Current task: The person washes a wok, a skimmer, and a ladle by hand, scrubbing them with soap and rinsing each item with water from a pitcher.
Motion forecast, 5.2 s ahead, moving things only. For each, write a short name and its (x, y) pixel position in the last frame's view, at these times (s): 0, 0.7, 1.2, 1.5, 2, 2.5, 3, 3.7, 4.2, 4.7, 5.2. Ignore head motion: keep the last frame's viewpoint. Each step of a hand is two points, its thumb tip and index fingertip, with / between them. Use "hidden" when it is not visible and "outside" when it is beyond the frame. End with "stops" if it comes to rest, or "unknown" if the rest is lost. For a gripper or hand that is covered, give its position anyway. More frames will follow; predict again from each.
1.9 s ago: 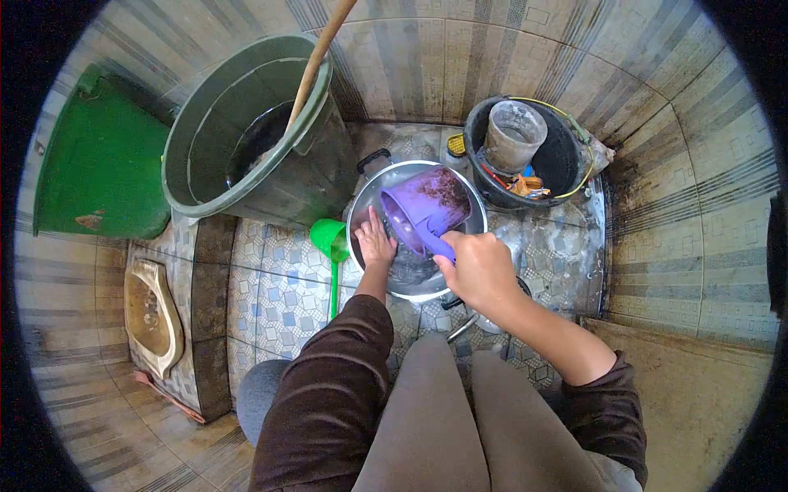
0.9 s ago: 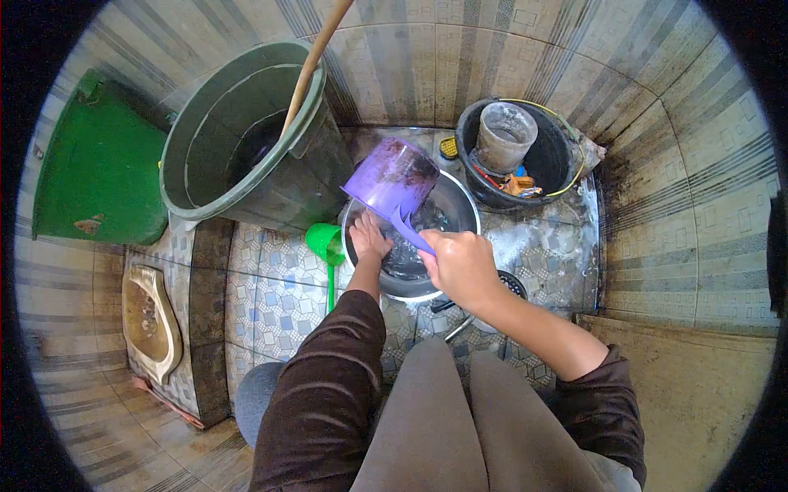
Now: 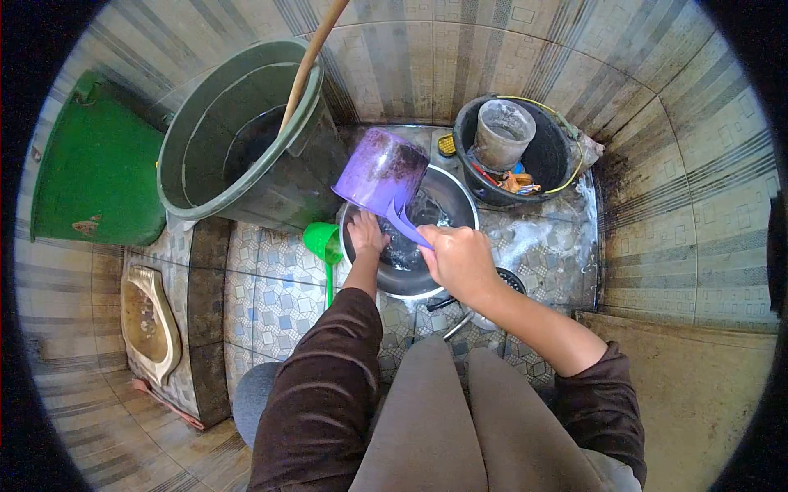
purple plastic water dipper: (384, 176) (407, 160) (407, 157) (410, 154) (221, 24) (232, 162) (190, 149) (437, 220) (481, 262) (448, 249) (443, 250)
metal wok with black handles: (409, 231) (408, 231) (409, 233) (411, 234) (424, 215) (411, 185) (375, 222) (428, 253) (422, 236) stops
left hand: (387, 237)/(371, 213) (439, 266)/(442, 240) (415, 264)/(424, 244) (395, 289)/(406, 272) (384, 233)/(393, 230) (383, 171)/(384, 169) (404, 260)/(409, 237) (417, 302)/(425, 297) (430, 305)/(443, 291) (415, 283)/(405, 261) (423, 284)/(417, 266)
right hand: (427, 247)/(430, 239) (449, 234)/(448, 218) (450, 234)/(449, 218) (451, 230)/(451, 214) (288, 108)/(299, 84) (239, 178)/(242, 174) (220, 114)/(225, 131) (477, 224)/(479, 230) (509, 280)/(513, 269) (476, 288)/(481, 278) (471, 299)/(475, 289)

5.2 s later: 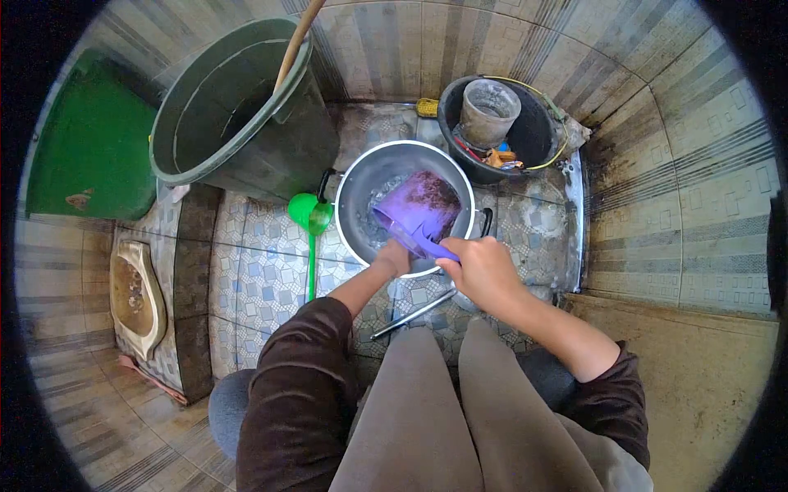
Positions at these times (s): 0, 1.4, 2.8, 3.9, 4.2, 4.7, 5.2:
purple plastic water dipper: (417, 213) (424, 123) (199, 113) outside (569, 89) (536, 133) (589, 154)
metal wok with black handles: (404, 208) (401, 211) (368, 122) (376, 173) (384, 180) (445, 207) (447, 197)
left hand: (404, 257)/(399, 239) (338, 205)/(333, 180) (374, 146)/(371, 129) (380, 116)/(367, 95) (380, 129)/(395, 111) (429, 207)/(435, 204) (433, 233)/(434, 232)
right hand: (444, 262)/(449, 253) (460, 220)/(463, 199) (212, 126)/(217, 122) outside (632, 100)/(610, 107) (574, 155)/(565, 152) (620, 200)/(612, 192)

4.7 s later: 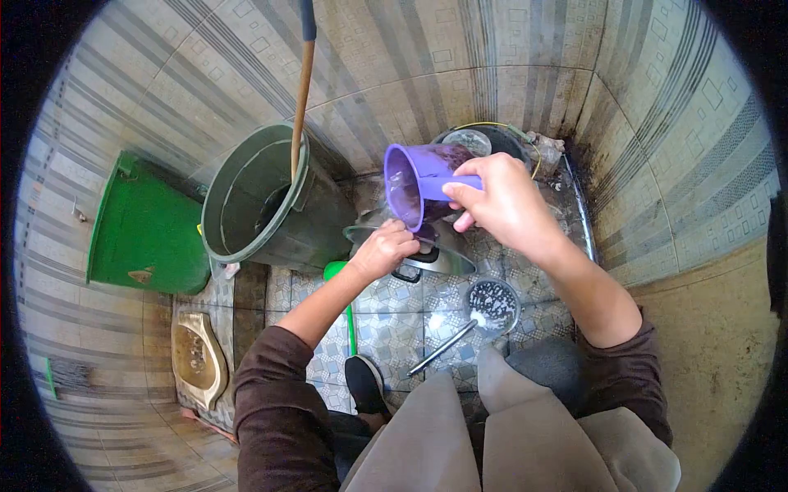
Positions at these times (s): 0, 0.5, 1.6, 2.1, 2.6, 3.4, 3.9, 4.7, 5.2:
purple plastic water dipper: (425, 184) (483, 178) (383, 143) (387, 191) (388, 154) (314, 80) (229, 222) (219, 163) (350, 168)
metal wok with black handles: (419, 250) (417, 242) (395, 250) (381, 232) (381, 233) (371, 234) (321, 284) (342, 253) (389, 235)
left hand: (407, 253)/(411, 249) (413, 271)/(412, 270) (364, 177)/(361, 181) (343, 181)/(342, 186) (334, 194)/(334, 200) (341, 203)/(347, 211) (312, 247)/(323, 240) (337, 235)/(327, 232) (377, 249)/(378, 246)
right hand: (453, 188)/(459, 187) (520, 202)/(520, 198) (402, 180)/(412, 172) (402, 216)/(410, 203) (409, 169)/(414, 169) (372, 171)/(379, 157) (243, 211)/(248, 209) (248, 146)/(255, 148) (387, 191)/(390, 179)

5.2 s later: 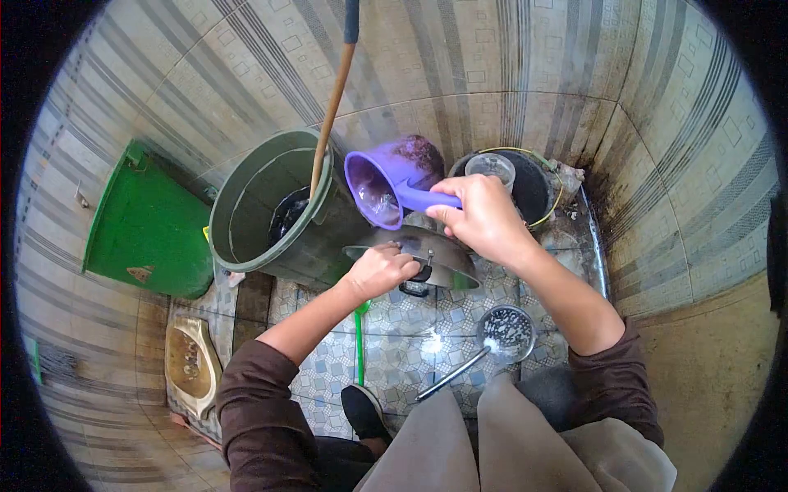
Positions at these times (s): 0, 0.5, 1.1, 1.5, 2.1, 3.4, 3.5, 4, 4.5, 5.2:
purple plastic water dipper: (394, 182) (464, 159) (384, 152) (406, 133) (329, 156) (249, 217) (249, 201) (336, 194) (425, 206) (427, 175)
metal wok with black handles: (419, 257) (411, 244) (402, 265) (384, 257) (322, 309) (284, 409) stops
green plastic ladle: (359, 330) (359, 330) (359, 330) (359, 330) (359, 330) (359, 330) (359, 330) (370, 302) (400, 270) (416, 230)
left hand: (405, 271)/(407, 267) (384, 222)/(387, 215) (366, 212)/(367, 226) (371, 223)/(375, 229) (238, 299)/(250, 309) (259, 435)/(257, 440) (260, 398)/(252, 393) (387, 322)/(381, 323) (399, 286)/(407, 282) (416, 272)/(413, 247)
right hand: (433, 211)/(436, 199) (503, 195)/(502, 185) (409, 217)/(415, 208) (435, 176)/(442, 157) (380, 172)/(388, 163) (265, 185)/(268, 191) (270, 167)/(271, 173) (381, 172)/(382, 178) (442, 212)/(451, 206) (437, 188)/(447, 184)

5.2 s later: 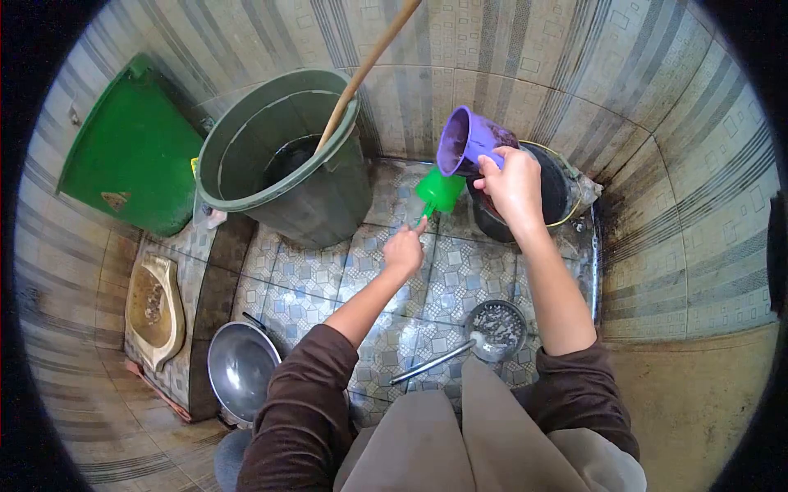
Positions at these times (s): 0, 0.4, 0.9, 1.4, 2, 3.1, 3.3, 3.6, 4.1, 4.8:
purple plastic water dipper: (474, 144) (469, 157) (468, 157) (457, 160) (463, 159) (475, 81) (279, 48) (262, 157) (266, 134) (460, 170)
green plastic ladle: (432, 202) (418, 188) (410, 177) (417, 194) (426, 216) (406, 220) (366, 227) (356, 198) (345, 218) (401, 229)
left hand: (421, 247)/(423, 219) (430, 201)/(418, 196) (443, 184)/(441, 189) (441, 183)/(439, 187) (428, 207)/(438, 209) (386, 252)/(383, 254) (359, 260)/(354, 259) (339, 258)/(343, 243) (340, 262)/(344, 254) (388, 264)/(383, 263)
right hand: (483, 160)/(491, 159) (487, 176)/(494, 171) (490, 198)/(493, 190) (481, 213)/(486, 206) (478, 203)/(484, 195) (477, 161)/(487, 153) (340, 128)/(348, 114) (274, 159)/(276, 154) (300, 111)/(303, 119) (486, 208)/(491, 198)

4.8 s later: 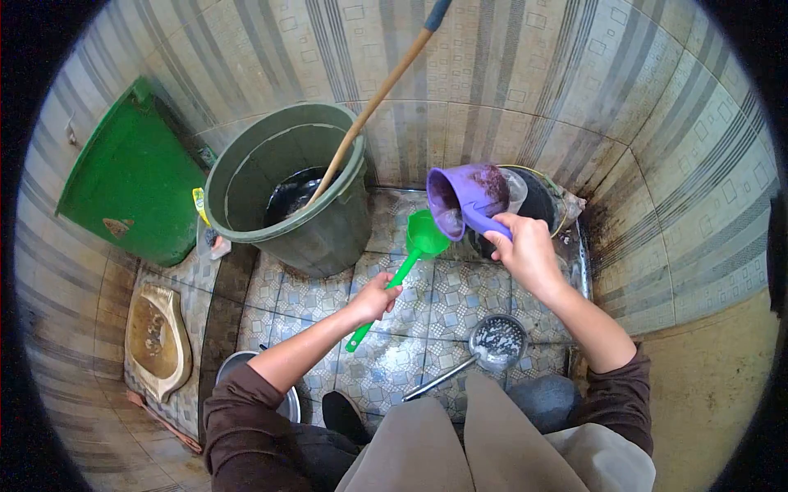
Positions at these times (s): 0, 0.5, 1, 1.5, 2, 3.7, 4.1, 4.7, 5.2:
purple plastic water dipper: (467, 200) (473, 181) (455, 191) (486, 173) (463, 178) (281, 193) (351, 129) (574, 274) (584, 279)
green plastic ladle: (414, 255) (426, 244) (403, 206) (416, 222) (387, 270) (259, 398) stops
metal skimmer: (490, 347) (490, 347) (490, 347) (490, 347) (490, 347) (490, 347) (492, 344) (513, 293) (527, 289)
left hand: (401, 287)/(396, 287) (414, 282)/(410, 273) (421, 222)/(408, 217) (411, 242)/(414, 245) (334, 329)/(351, 302) (411, 362)/(419, 351) (448, 375)/(445, 362) (488, 322)/(487, 320) (505, 314)/(503, 313)
right hand: (491, 232)/(494, 223) (489, 216)/(493, 207) (483, 234)/(483, 226) (515, 219)/(515, 212) (525, 213)/(519, 207) (294, 160)/(298, 167) (417, 71)/(397, 77) (590, 298)/(589, 294) (609, 312)/(607, 309)

